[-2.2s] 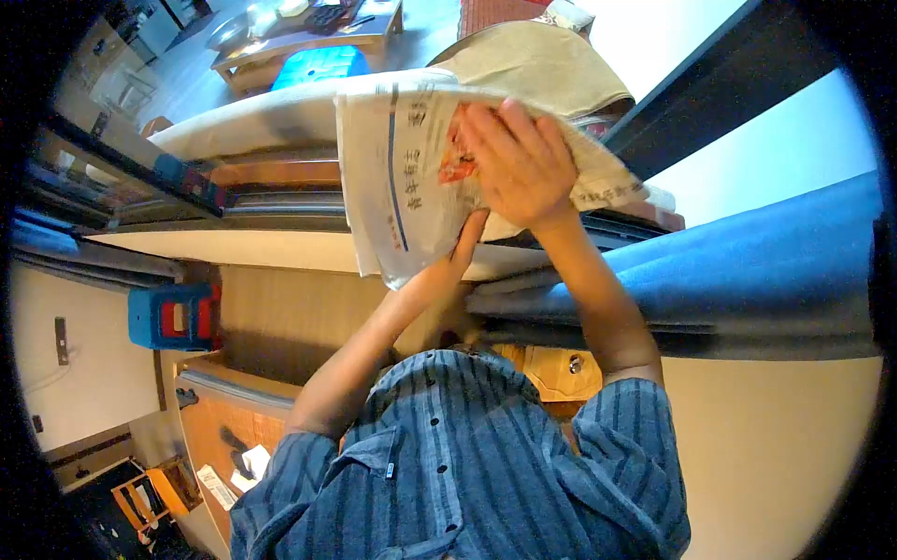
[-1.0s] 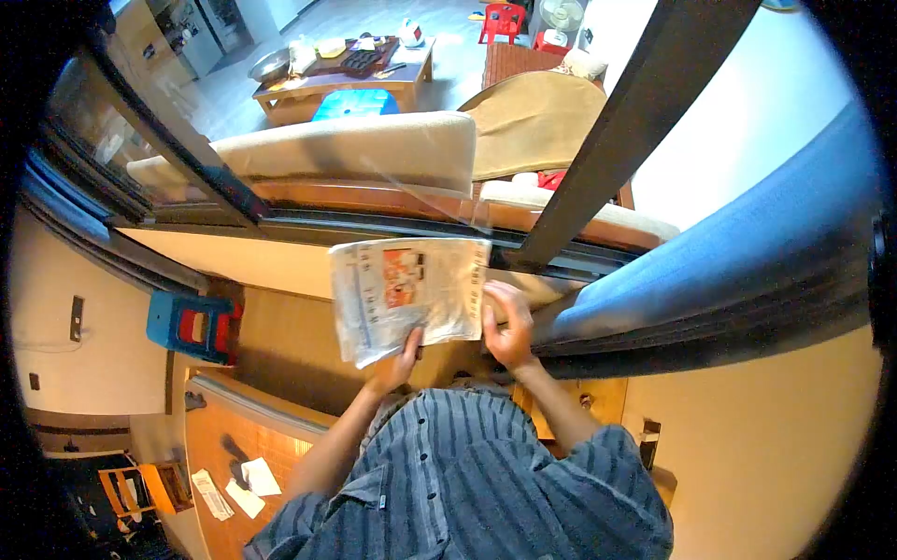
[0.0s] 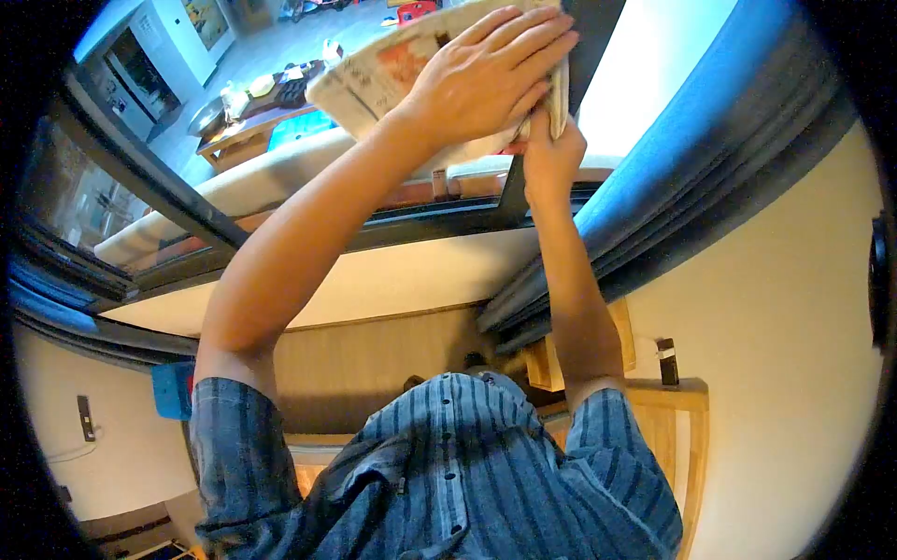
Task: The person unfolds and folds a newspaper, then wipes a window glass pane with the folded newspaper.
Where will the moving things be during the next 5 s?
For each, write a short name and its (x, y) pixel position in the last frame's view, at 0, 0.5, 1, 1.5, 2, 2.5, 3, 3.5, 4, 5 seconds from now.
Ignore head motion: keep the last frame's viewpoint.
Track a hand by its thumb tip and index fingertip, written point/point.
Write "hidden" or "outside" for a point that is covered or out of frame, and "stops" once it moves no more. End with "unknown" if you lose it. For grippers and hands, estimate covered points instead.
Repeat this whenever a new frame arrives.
folded newspaper: (442, 77) (448, 177) (438, 236) (438, 243) outside outside (417, 113) (427, 177) (427, 225) (325, 209)
left hand: (551, 76)/(570, 29) (493, 172)/(522, 154) (471, 235)/(492, 220) (427, 271)/(436, 227) unknown
right hand: (537, 104)/(529, 109) (506, 195)/(498, 203) (483, 257)/(480, 264) (459, 269)/(455, 256) outside (477, 34)/(473, 48) (473, 152)/(467, 160) (464, 203)/(463, 211) (456, 252)/(455, 260) (373, 252)/(374, 239)

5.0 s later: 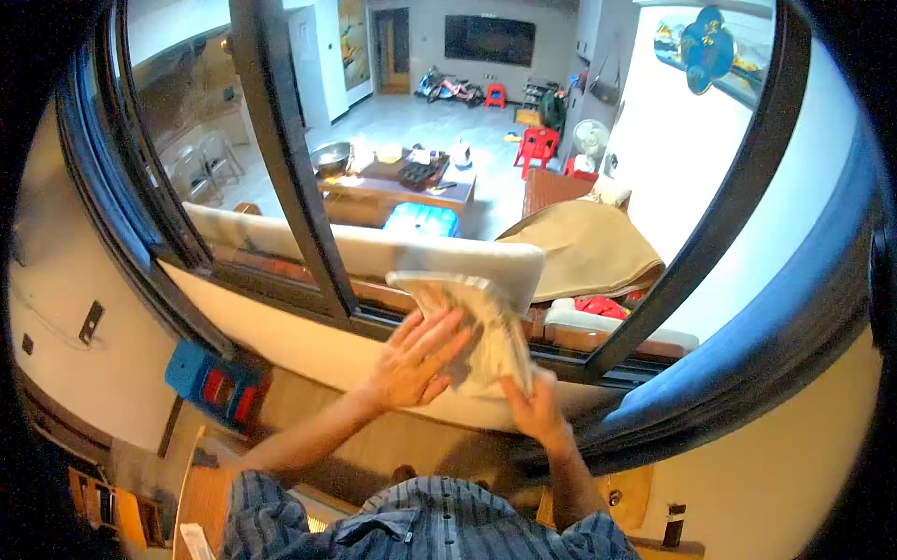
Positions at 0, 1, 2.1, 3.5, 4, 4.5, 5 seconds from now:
folded newspaper: (474, 329) (497, 194) (482, 361) (492, 44) (408, 40) (428, 49) (448, 141)
left hand: (452, 376)/(467, 328) (526, 215)/(567, 178) (491, 360)/(514, 348) (360, 53)/outside (364, 6)/outside outside (482, 149)/(512, 95)
right hand: (503, 380)/(504, 370) (544, 259)/(540, 265) (504, 394)/(500, 402) (525, 72)/(529, 66) (503, 64)/(516, 31) (503, 78)/(506, 83) (493, 198)/(493, 209)

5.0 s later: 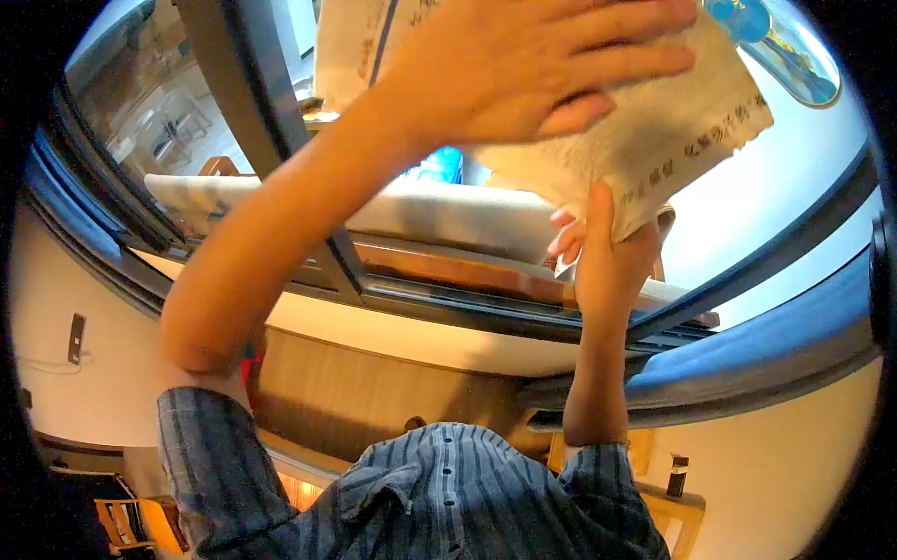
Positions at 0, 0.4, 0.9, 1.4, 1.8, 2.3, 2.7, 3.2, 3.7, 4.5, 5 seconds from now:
folded newspaper: (540, 91) (504, 203) (487, 289) (480, 325) (477, 342) (512, 366) (478, 367) (440, 338) (374, 63) outside (317, 102)
left hand: (613, 122)/(688, 63) (531, 235)/(593, 213) (500, 302)/(537, 287) (485, 335)/(510, 320) (480, 353)/(500, 329) (434, 400)/(452, 399) (447, 399)/(451, 381) (418, 382)/(426, 361) (360, 194)/(359, 145) outside (328, 138)/(354, 194)
right hand: (592, 183)/(584, 194) (546, 276)/(532, 288) (508, 325)/(504, 333) (498, 357)/(499, 362) (512, 377)/(508, 380) (534, 406)/(529, 402) (530, 410)/(521, 413) (494, 396)/(490, 393) (644, 355)/(651, 324) unknown

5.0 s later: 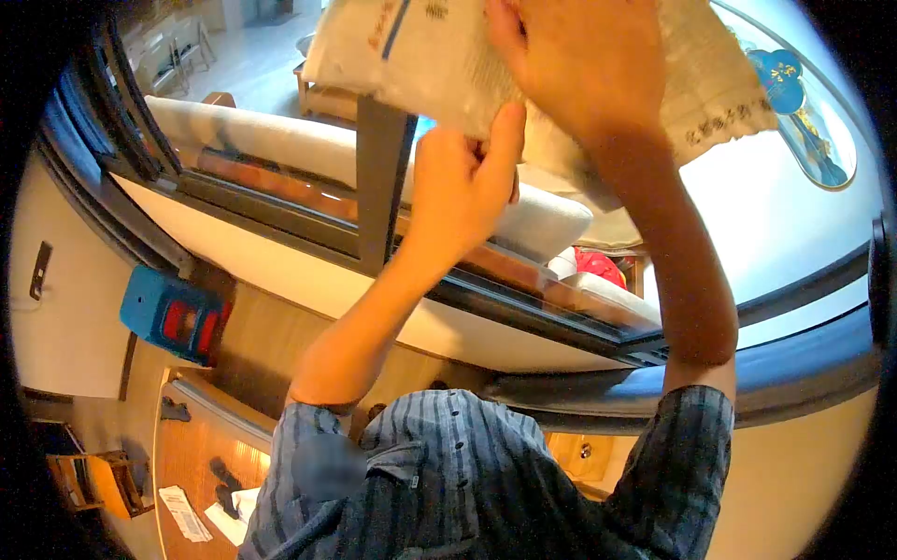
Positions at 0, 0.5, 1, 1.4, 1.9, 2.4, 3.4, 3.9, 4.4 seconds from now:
folded newspaper: (540, 70) (464, 186) (417, 267) (404, 289) (421, 327) (683, 142) (527, 198) (440, 279) (426, 305)
left hand: (524, 109)/(511, 173) (452, 240)/(457, 265) (414, 298)/(420, 315) (409, 319)/(411, 341) (424, 363)/(424, 377) (662, 314)/(700, 285) (513, 269)/(511, 271) (445, 317)/(441, 313) (424, 340)/(420, 344)
right hand: outside (435, 179)/(435, 132) (398, 261)/(396, 231) (389, 288)/(379, 257) (406, 321)/(406, 279) unknown

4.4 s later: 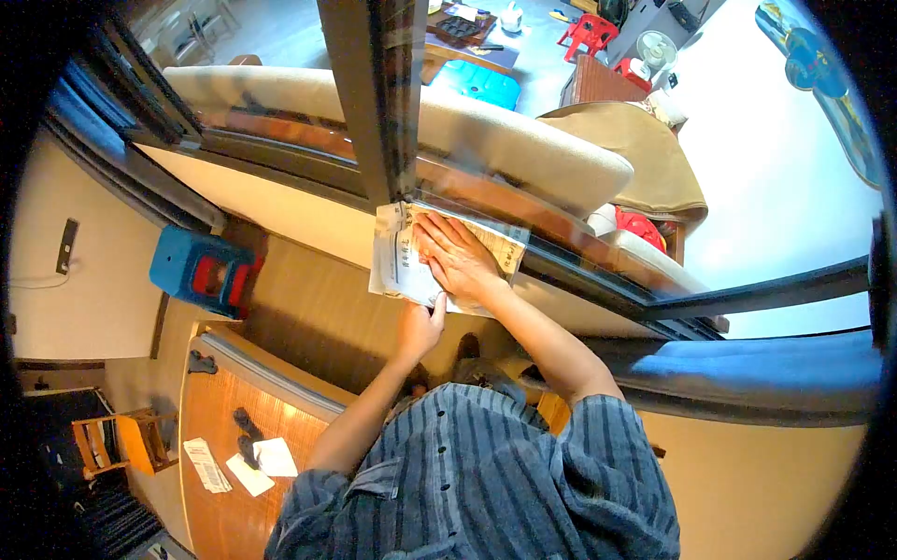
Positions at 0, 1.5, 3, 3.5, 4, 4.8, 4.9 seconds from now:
folded newspaper: (446, 259) (517, 272) (653, 343) (616, 363) (583, 391) (608, 348) (620, 352)
dark-framed sliding glass window pane: (617, 119) (617, 119) (617, 119) outside outside outside outside
left hand: (443, 296)/(439, 300) (524, 249)/(480, 229) (590, 341)/(579, 321) (560, 372)/(561, 361) (530, 398)/(530, 384) (554, 362)/(556, 338) (560, 368)/(566, 343)
right hand: (430, 260)/(419, 228) (558, 274)/(568, 277) (727, 340)/(730, 330) (795, 302)/(797, 286) (795, 297)/(790, 281) (776, 276)/(777, 261) (776, 279)/(777, 263)

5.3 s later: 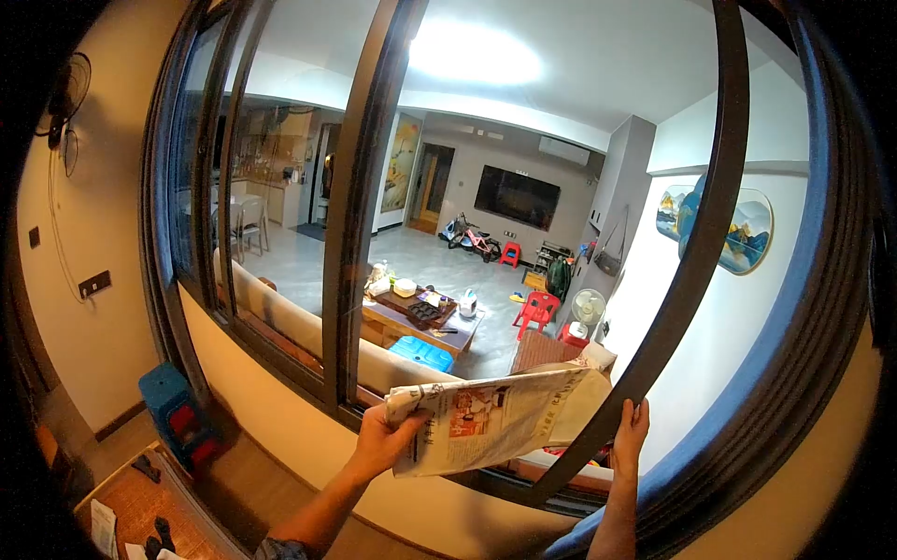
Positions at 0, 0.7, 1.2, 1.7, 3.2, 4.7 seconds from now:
folded newspaper: (493, 417) (514, 351) (506, 51) (576, 27) (545, 31) (342, 461)
left hand: (425, 417)/(429, 404) (459, 320)/(465, 318) (342, 158)/(344, 133) (372, 228)/(361, 192) (355, 222)/(348, 188) (262, 369)/(268, 348)
right hand: (629, 402)/(631, 394) (478, 418)/(522, 360) (528, 82)/(521, 35) (491, 2)/outside (481, 22)/outside (354, 467)/(352, 454)

